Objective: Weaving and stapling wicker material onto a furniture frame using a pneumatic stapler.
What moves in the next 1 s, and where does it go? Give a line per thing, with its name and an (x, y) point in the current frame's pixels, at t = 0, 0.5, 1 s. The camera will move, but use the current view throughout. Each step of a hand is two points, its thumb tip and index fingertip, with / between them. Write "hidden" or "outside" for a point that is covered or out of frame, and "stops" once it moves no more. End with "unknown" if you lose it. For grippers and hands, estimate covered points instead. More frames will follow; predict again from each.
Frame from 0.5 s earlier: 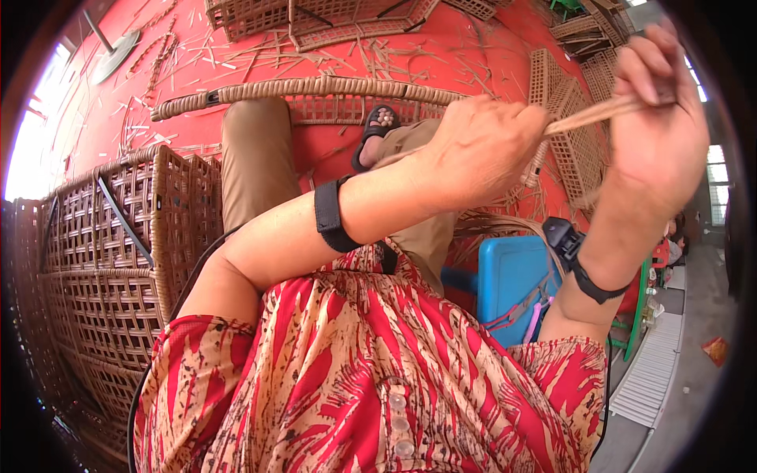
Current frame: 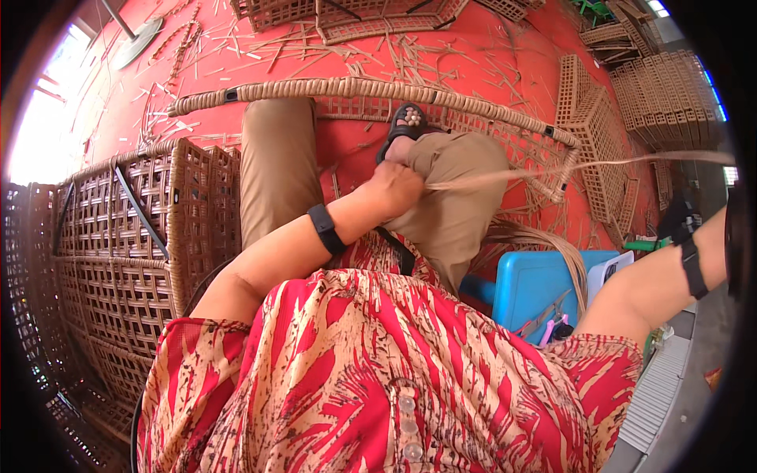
long tan wicker strips: (568, 168) (583, 220) (476, 233)
woven wicker furniture panel: (373, 104) (373, 104) (428, 84)
left hand: (413, 193)/(409, 192) (433, 206)/(433, 186) (485, 210)/(478, 200)

